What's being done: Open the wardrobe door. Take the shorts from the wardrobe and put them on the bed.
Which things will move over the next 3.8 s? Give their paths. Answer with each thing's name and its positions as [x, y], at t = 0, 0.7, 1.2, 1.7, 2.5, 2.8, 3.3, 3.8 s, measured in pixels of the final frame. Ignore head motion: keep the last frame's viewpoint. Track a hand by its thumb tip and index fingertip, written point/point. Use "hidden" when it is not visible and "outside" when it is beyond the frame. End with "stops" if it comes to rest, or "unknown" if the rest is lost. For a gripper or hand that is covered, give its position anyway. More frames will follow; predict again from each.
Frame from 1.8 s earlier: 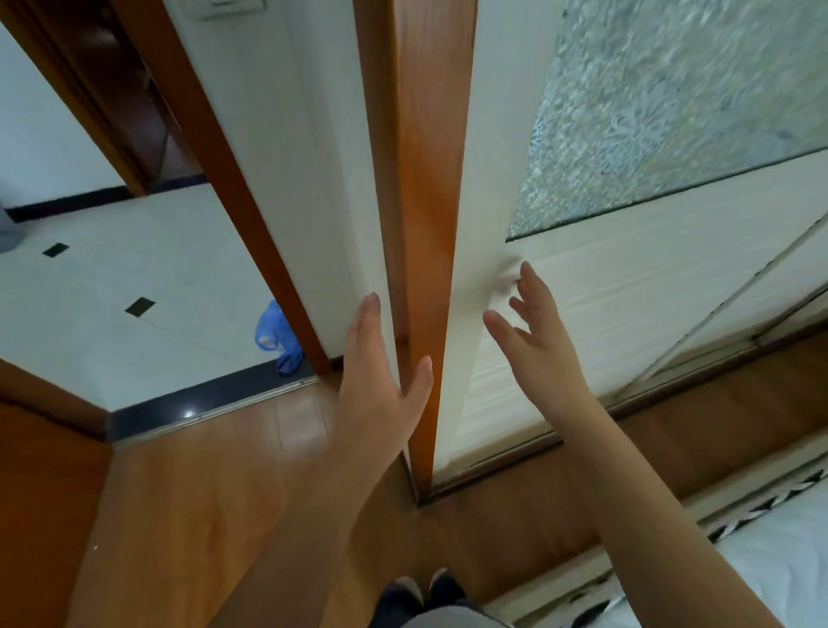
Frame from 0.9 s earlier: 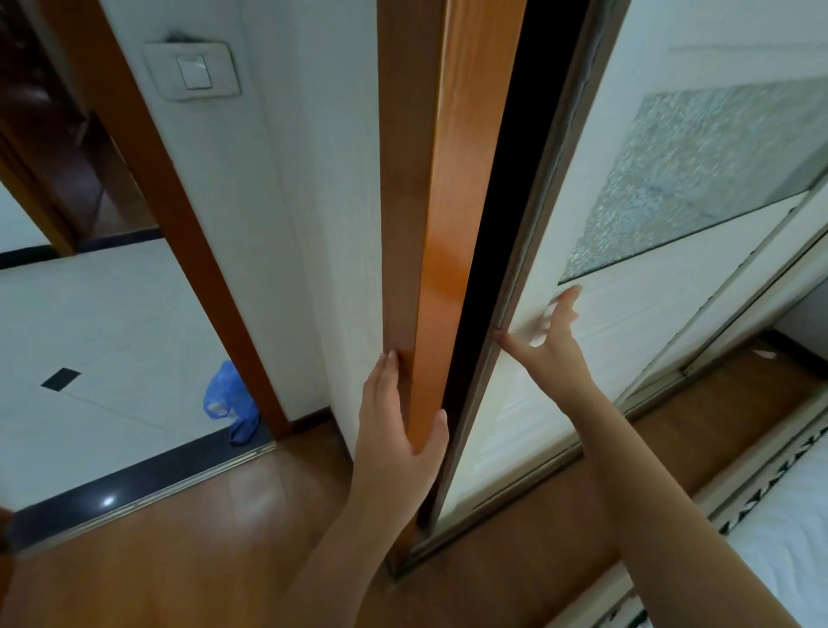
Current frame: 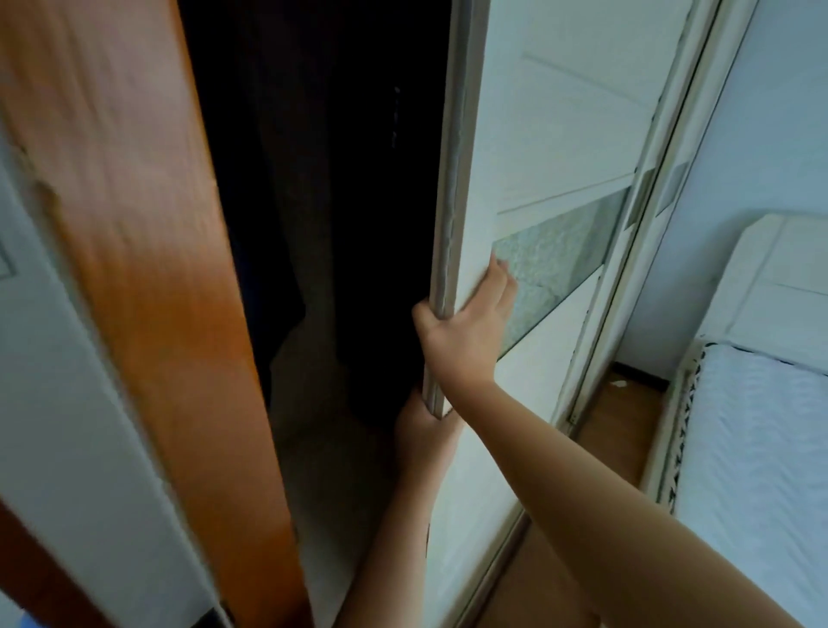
white sliding wardrobe door: [550, 272] [611, 223] [632, 207] [637, 199] [636, 220] stops
navy shorts on a hanger: [252, 246] [252, 246] [252, 246] [252, 246] [252, 246] [252, 246] [252, 246] [180, 236]
left hand: [463, 400]/[440, 379] [553, 323]/[532, 313] [585, 291]/[561, 288] [590, 285]/[567, 280] [523, 314]/[516, 309] [447, 331]/[443, 318] [320, 244]/[265, 192] [277, 171]/[225, 72]
right hand: [416, 298]/[490, 250] [526, 247]/[571, 216] [566, 229]/[599, 205] [575, 223]/[605, 203] [555, 292]/[549, 282] [477, 307]/[473, 299] [318, 167]/[323, 145] outside

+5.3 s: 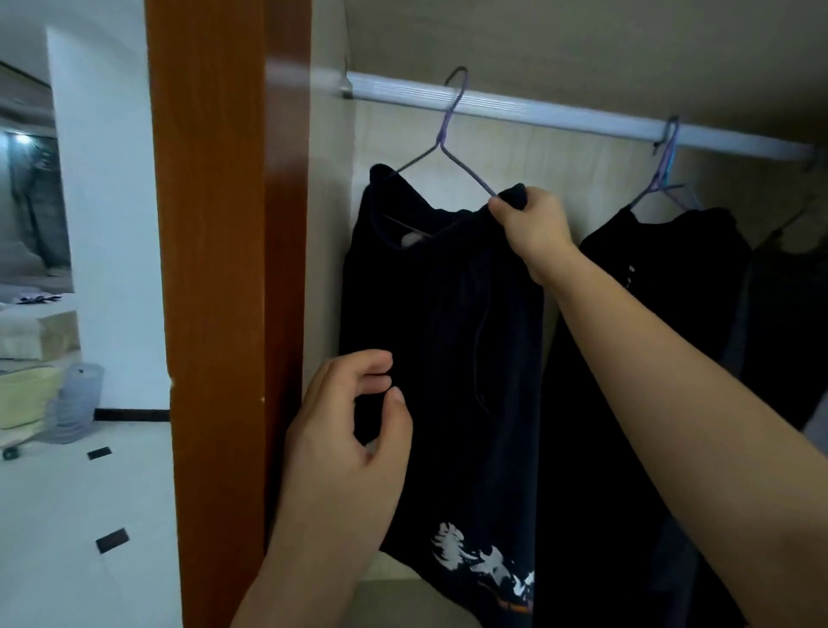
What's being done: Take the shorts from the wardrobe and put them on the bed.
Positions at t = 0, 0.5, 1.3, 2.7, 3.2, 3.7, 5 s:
left hand: [403, 394]/[410, 354] [427, 535]/[464, 478] outside unknown
right hand: [488, 196]/[491, 210] [525, 261]/[522, 278] unknown

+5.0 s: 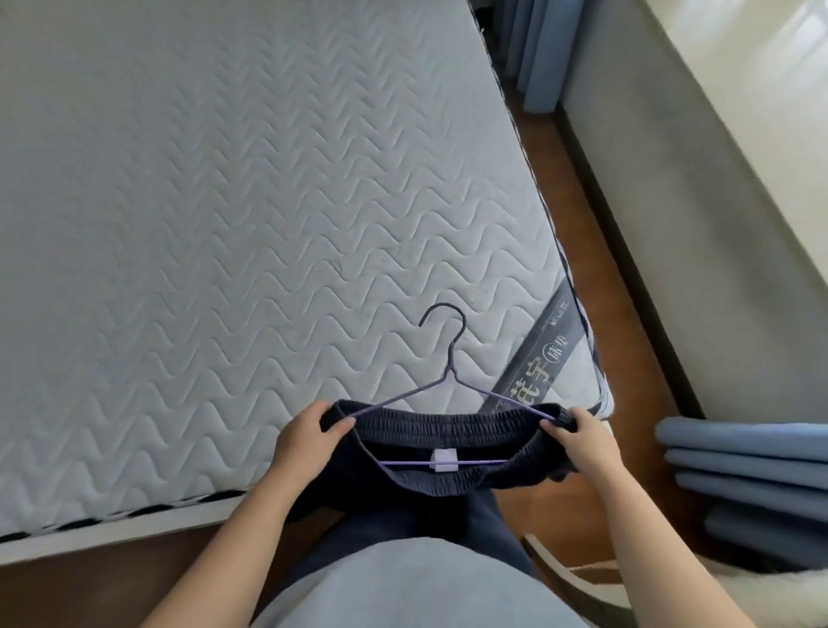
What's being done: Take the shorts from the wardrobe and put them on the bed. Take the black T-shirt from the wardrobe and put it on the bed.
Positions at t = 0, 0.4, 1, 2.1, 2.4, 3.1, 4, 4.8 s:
navy shorts on a hanger: [440, 479] [438, 479] [452, 428] [449, 329] [453, 321] [436, 323] stops
left hand: [350, 412]/[338, 412] [350, 420]/[344, 405] [384, 317]/[378, 321] [372, 236]/[377, 235] [368, 234]/[372, 233] [365, 273]/[363, 267] [300, 511]/[309, 508] outside
right hand: [541, 421]/[559, 432] [535, 427]/[549, 430] [531, 330]/[532, 330] [495, 211]/[498, 211] [502, 208]/[504, 207] [513, 303]/[515, 290] [537, 443]/[532, 453] [259, 627]/outside

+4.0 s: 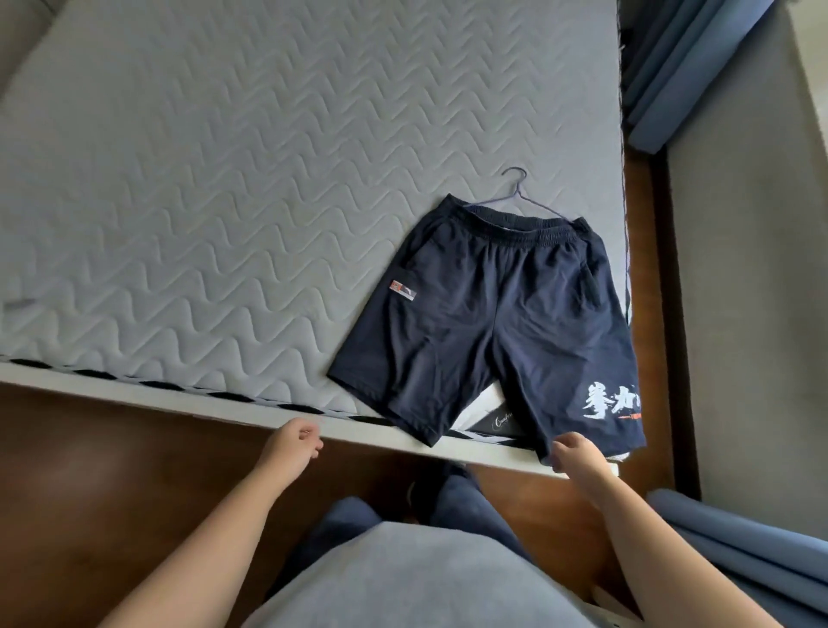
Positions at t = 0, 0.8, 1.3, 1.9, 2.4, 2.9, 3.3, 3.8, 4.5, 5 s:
left hand: [314, 431]/[322, 432] outside unknown
right hand: [556, 453]/[551, 460] [244, 520]/[242, 533] [135, 442]/[142, 449] outside outside outside outside outside unknown

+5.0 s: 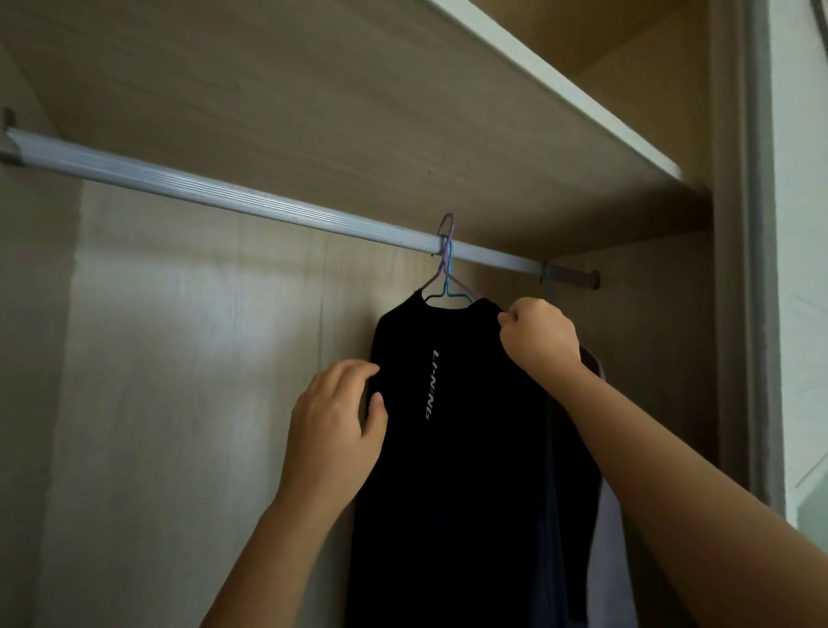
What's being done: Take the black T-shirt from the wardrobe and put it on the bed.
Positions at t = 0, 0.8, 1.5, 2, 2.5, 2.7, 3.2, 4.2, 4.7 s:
black T-shirt on a hanger: [453, 473] outside outside hidden hidden hidden hidden hidden hidden
left hand: [378, 391]/[378, 370] [388, 439]/[378, 401] outside outside unknown
right hand: [502, 312]/[513, 336] [674, 474]/[685, 503] unknown

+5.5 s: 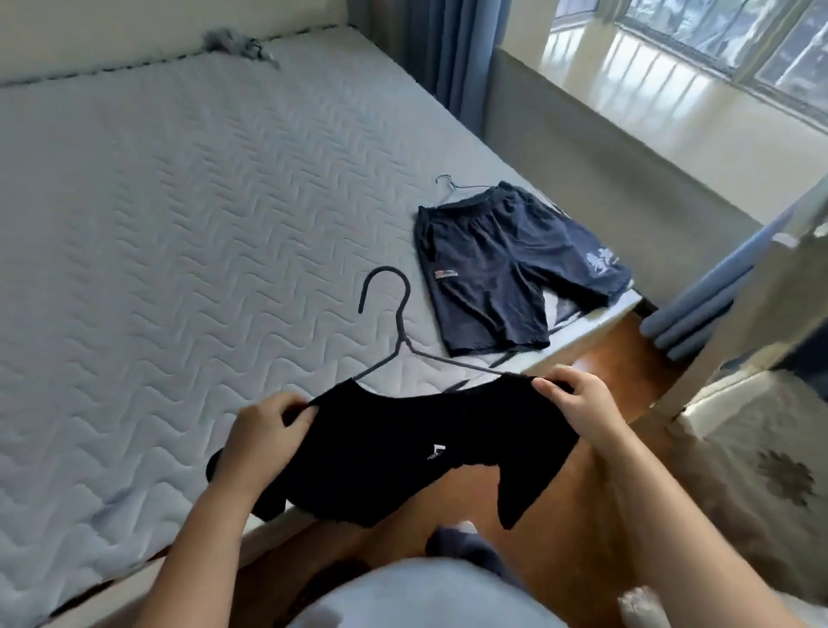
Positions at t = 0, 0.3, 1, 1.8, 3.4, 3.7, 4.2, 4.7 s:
black T-shirt on a hanger: [401, 447] [404, 375] [391, 305] [354, 277] [382, 322] stops
left hand: [318, 407]/[317, 412] [299, 350]/[304, 347] [279, 244]/[279, 252] [275, 216]/[274, 225] [382, 383]/[388, 384] [391, 406]/[392, 415] outside outside
right hand: [532, 385]/[539, 396] [482, 273]/[493, 279] [433, 195]/[438, 197] [389, 196]/[395, 201] [477, 312]/[474, 317] [511, 299]/[509, 304] [478, 351]/[479, 358] [360, 522]/[361, 518]

